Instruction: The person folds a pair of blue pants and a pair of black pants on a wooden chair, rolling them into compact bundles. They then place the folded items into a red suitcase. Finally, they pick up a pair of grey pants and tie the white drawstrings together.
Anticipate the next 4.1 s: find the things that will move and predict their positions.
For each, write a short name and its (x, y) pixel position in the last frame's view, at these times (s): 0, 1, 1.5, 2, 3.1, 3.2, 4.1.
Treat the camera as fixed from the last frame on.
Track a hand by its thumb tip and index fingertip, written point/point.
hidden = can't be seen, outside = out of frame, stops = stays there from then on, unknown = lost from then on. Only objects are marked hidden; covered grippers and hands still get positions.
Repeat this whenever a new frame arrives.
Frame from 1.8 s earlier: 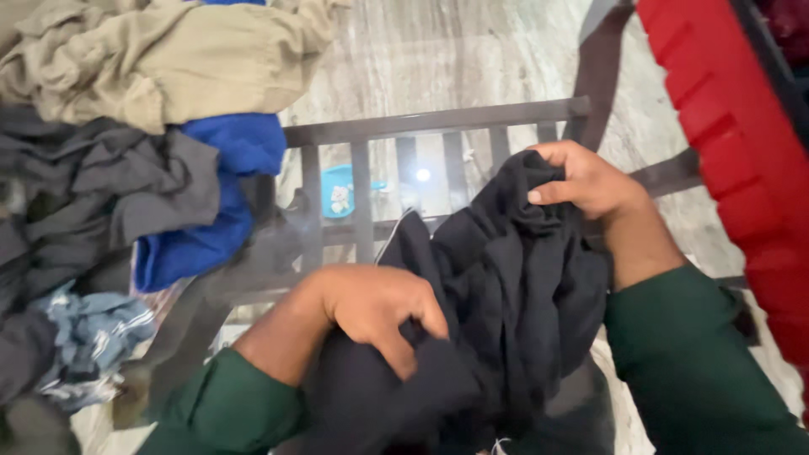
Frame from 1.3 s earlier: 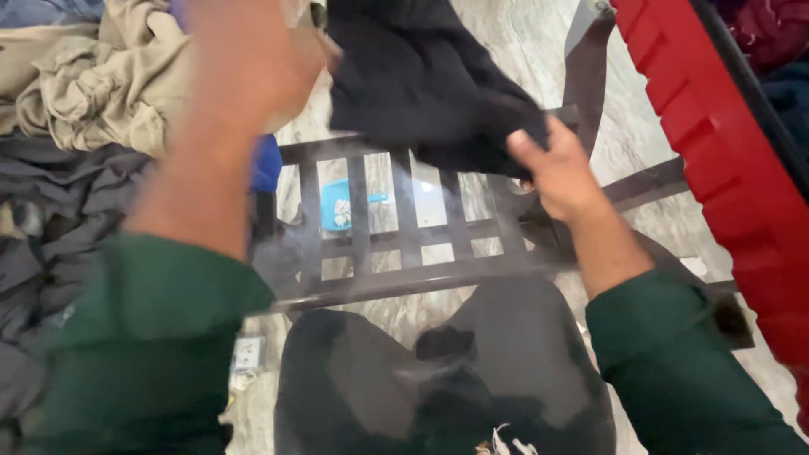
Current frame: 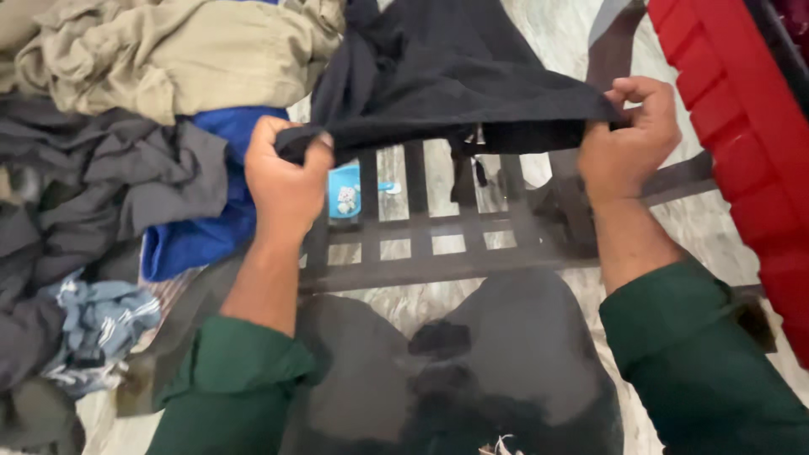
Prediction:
black drawstring pants with white piping: (449, 76) (423, 107) (419, 110) (422, 113) (428, 111) (424, 110) (422, 113)
left hand: (323, 136)/(301, 141) (314, 186)/(294, 174) (271, 186)/(286, 170) (312, 205)/(300, 179) (406, 190)/(403, 161) (409, 176)/(404, 163) (430, 183)/(427, 165)
right hand: (593, 106)/(615, 88) (570, 153)/(572, 137) (605, 149)/(576, 118) (569, 169)/(565, 124) (450, 156)/(448, 141) (441, 162)/(444, 144) (477, 148)/(476, 100)

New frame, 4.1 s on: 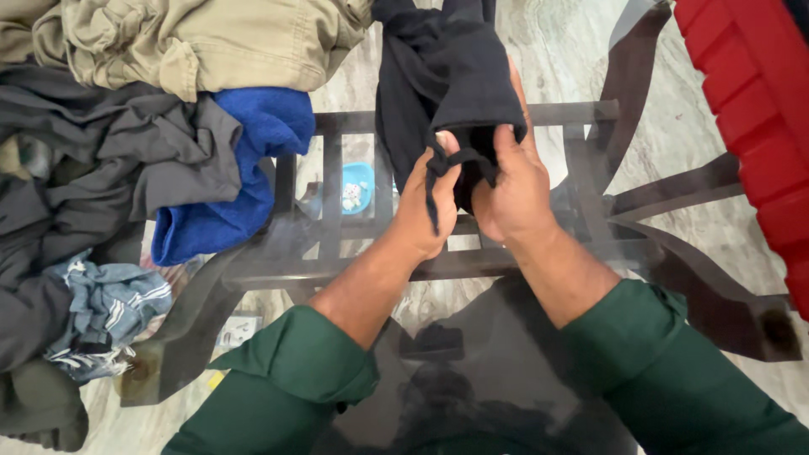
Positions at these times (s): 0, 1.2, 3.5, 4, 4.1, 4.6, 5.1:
black drawstring pants with white piping: (449, 88) (449, 104) (522, 120) (498, 117) (481, 123) (473, 140) (459, 143)
left hand: (452, 160)/(449, 142) (455, 198)/(459, 146) unknown
right hand: (503, 122)/(504, 75) (506, 126)/(526, 70) (561, 185)/(573, 145) (478, 196)/(473, 178) (468, 207)/(455, 181) (506, 161)/(509, 140) (506, 180)/(523, 143)

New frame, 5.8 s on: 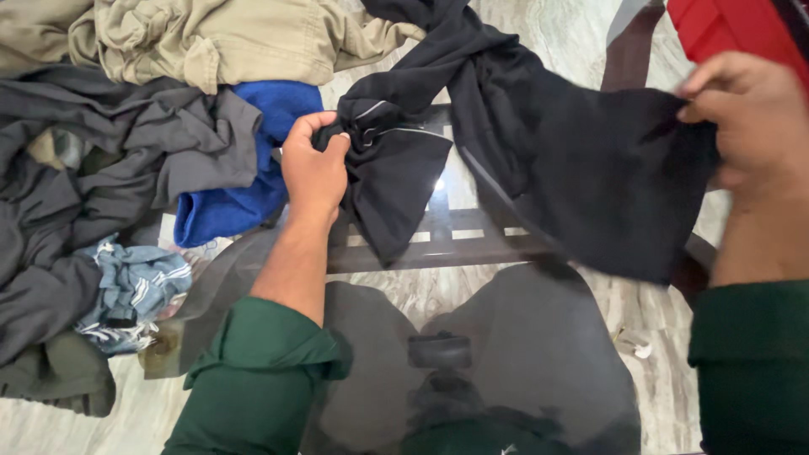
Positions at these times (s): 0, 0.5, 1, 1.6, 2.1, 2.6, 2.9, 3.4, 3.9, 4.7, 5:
black drawstring pants with white piping: (518, 139) (507, 139) (481, 180) (487, 213) (513, 223) (491, 214) (461, 208) (461, 208) (464, 190) (444, 208) (429, 209)
left hand: (344, 135)/(335, 118) (349, 133)/(341, 119) (309, 119)/(340, 93) (313, 121)/(342, 95) (439, 188)/(471, 128) (434, 179)/(415, 150) (425, 174)/(413, 149) (435, 184)/(426, 172) (502, 284)/(486, 270) (321, 112)/(339, 96) (317, 116)/(327, 98)
right hand: (682, 114)/(693, 111) (538, 243)/(548, 211) (507, 245)/(497, 194) (541, 239)/(506, 191) (508, 185)/(491, 165) (545, 141)/(524, 143) (553, 133)/(520, 156) (524, 156)/(505, 158) (523, 153)/(505, 153) (501, 228)/(488, 179) (531, 279)/(504, 255)

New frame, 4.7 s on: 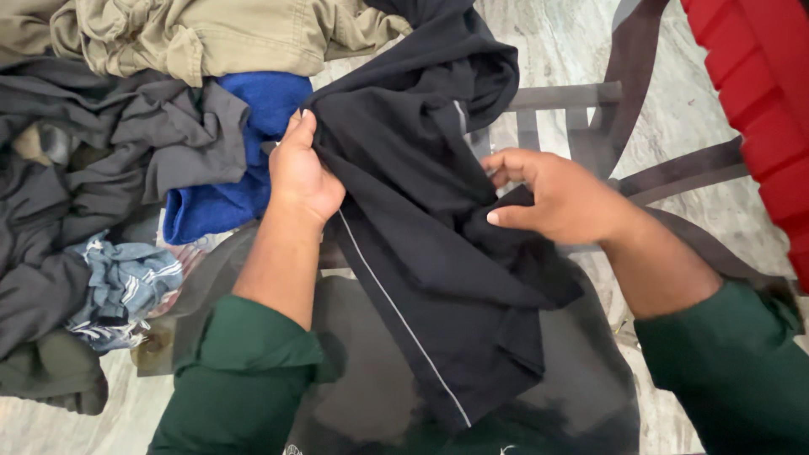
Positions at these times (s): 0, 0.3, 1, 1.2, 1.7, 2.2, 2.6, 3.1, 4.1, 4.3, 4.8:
black drawstring pants with white piping: (436, 202) (422, 203) (434, 209) (453, 221) (486, 228) (491, 268) (493, 275) (486, 281) stops
left hand: (309, 107)/(327, 90) (306, 111)/(316, 92) (395, 174)/(371, 110) (413, 202)/(430, 162) (482, 394)/(536, 365) (407, 179)/(420, 133) (370, 160)/(358, 130) (448, 172)/(434, 136) (427, 173)/(442, 136) (415, 170)/(428, 114) (457, 206)/(456, 132)
right hand: (494, 222)/(480, 171) (524, 273)/(498, 248) (469, 208)/(464, 195) (502, 153)/(510, 133) (480, 184)/(493, 117) (496, 287)/(483, 261) (517, 146)/(548, 111) (516, 161)/(536, 129) (517, 207)/(503, 176) (533, 178)/(529, 164) (473, 181)/(491, 172)

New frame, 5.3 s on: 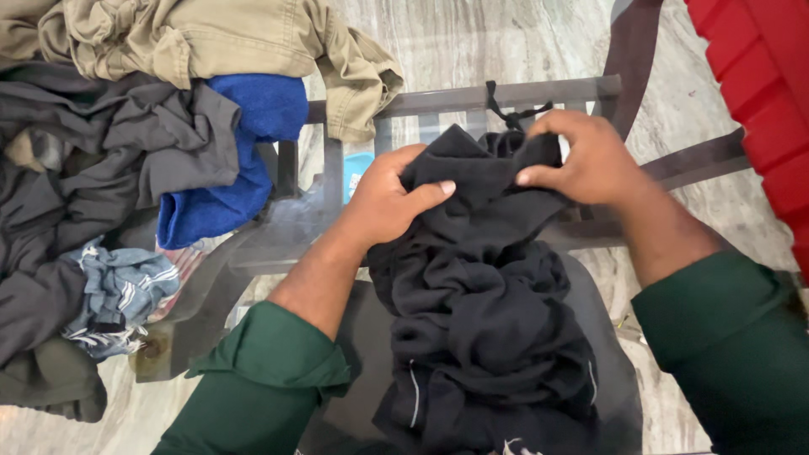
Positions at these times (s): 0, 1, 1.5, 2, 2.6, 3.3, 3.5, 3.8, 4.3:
black drawstring pants with white piping: (480, 284) (485, 312) (481, 309) (479, 304) (481, 291) (480, 286) stops
left hand: (449, 190)/(450, 173) (452, 281)/(493, 244) (448, 288)/(483, 258) (435, 188)/(461, 170) (441, 177)/(457, 135) (437, 160)/(449, 115) (434, 156)/(445, 111) (413, 136)/(429, 111) (415, 141)/(437, 133)
right hand: (518, 181)/(533, 133) (545, 170)/(533, 161) (535, 165)/(509, 131) (547, 178)/(530, 166) (513, 196)/(495, 170) (513, 193)/(480, 181) (506, 175)/(497, 157) (502, 197)/(504, 173) (492, 205)/(494, 188)

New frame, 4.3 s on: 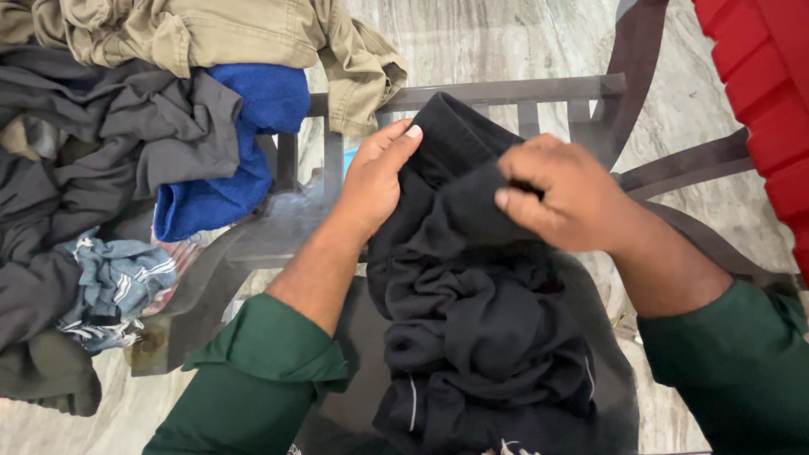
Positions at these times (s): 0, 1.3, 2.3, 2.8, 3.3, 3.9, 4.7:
black drawstring pants with white piping: (480, 278) (476, 264) (485, 274) (485, 301) (474, 242) (468, 111) (471, 114)
left hand: (418, 133)/(440, 126) (408, 118)/(407, 100) (422, 189)/(430, 175) (418, 232)/(437, 222) (379, 93)/(391, 73) (452, 169)/(456, 130) (459, 163)/(438, 115)
right hand: (496, 202)/(498, 184) (543, 135)/(534, 94) (554, 169)/(530, 144) (560, 239)/(520, 220) (569, 124)/(553, 108) (459, 171)/(469, 116) (485, 166)/(500, 139)

